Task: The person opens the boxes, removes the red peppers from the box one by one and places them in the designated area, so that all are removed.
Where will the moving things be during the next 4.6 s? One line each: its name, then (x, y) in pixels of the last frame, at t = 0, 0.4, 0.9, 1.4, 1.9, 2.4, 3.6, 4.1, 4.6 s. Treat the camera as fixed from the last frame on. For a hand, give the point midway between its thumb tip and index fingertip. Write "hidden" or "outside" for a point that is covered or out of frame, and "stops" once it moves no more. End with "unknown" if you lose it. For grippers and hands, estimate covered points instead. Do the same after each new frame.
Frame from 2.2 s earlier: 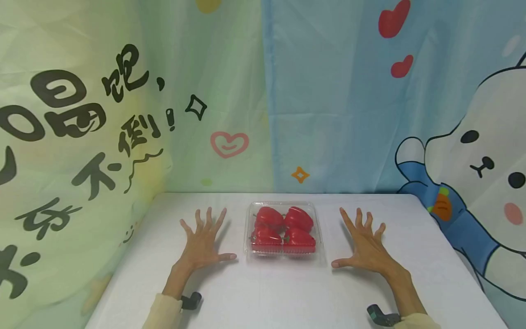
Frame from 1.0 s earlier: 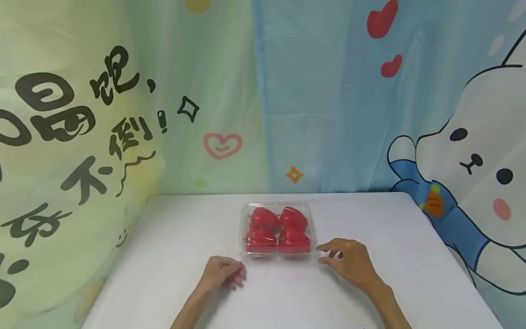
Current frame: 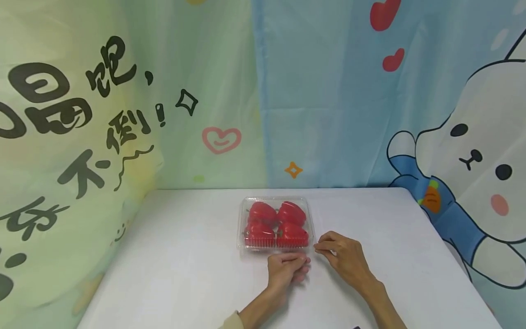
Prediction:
left hand: (312, 253) (319, 250) (318, 247) (319, 247) (319, 248) (319, 248) (296, 242) (261, 238) (257, 236)
right hand: (321, 247) (321, 246) (321, 245) (322, 243) (322, 242) (322, 230) (318, 230) (320, 236) (320, 241)

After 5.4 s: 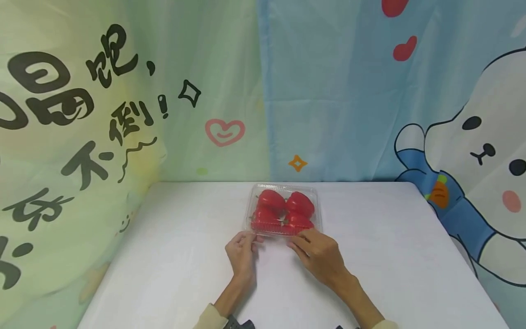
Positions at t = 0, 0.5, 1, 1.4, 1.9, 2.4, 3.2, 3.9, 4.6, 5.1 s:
right hand: (295, 239) (271, 233) (271, 232) (268, 235) (268, 233) (267, 232) (273, 229) (268, 229) stops

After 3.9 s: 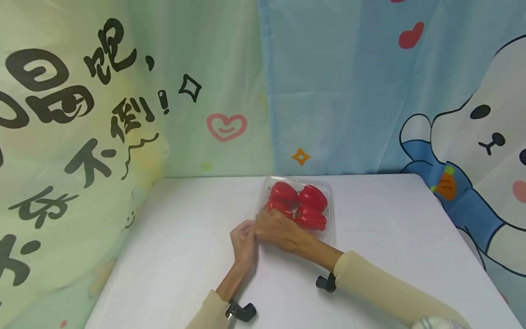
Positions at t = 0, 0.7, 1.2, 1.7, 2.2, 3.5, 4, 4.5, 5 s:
clear plastic clamshell box: (295, 207) (295, 206) (293, 205) (292, 205) (292, 205) (296, 202) (299, 202) (301, 189) (294, 207)
red bell pepper: (311, 218) (311, 218) (311, 218) (311, 218) (311, 218) (311, 218) (311, 218) (320, 201) (305, 221)
left hand: (266, 224) (264, 227) (264, 227) (264, 226) (264, 226) (267, 223) (267, 226) (270, 225) (264, 238)

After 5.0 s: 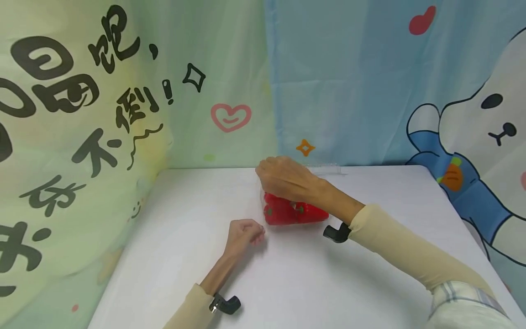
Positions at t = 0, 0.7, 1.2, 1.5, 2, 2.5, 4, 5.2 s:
clear plastic clamshell box: (298, 198) (299, 226) (302, 223) (303, 224) (300, 223) stops
red bell pepper: (311, 211) (316, 250) (320, 247) (321, 246) (319, 246) (315, 242) stops
left hand: (268, 229) (264, 259) (269, 262) (269, 249) (269, 220) (267, 215) stops
right hand: (276, 176) (279, 149) (324, 168) (346, 205) (340, 217) (337, 215) (321, 220) (319, 239)

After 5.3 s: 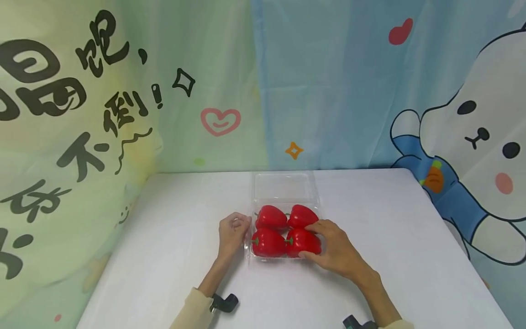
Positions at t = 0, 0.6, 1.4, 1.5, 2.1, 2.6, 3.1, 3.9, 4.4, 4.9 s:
red bell pepper: (303, 242) (305, 241) (314, 235) (314, 234) (322, 227) (327, 223) (331, 220) (343, 213) (348, 211) (350, 206)
right hand: (307, 241) (309, 237) (316, 229) (317, 227) (327, 221) (332, 217) (336, 214) (350, 207) (357, 203) (360, 197)

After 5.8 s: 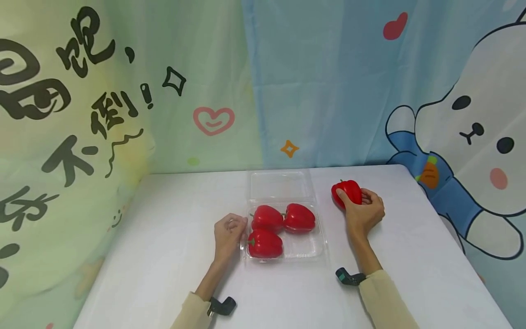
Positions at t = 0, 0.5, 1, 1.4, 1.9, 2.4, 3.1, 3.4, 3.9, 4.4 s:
right hand: (357, 188) (354, 184) (352, 183) (352, 184) (349, 185) (350, 187) (348, 182) (321, 196) (309, 212) (305, 216)

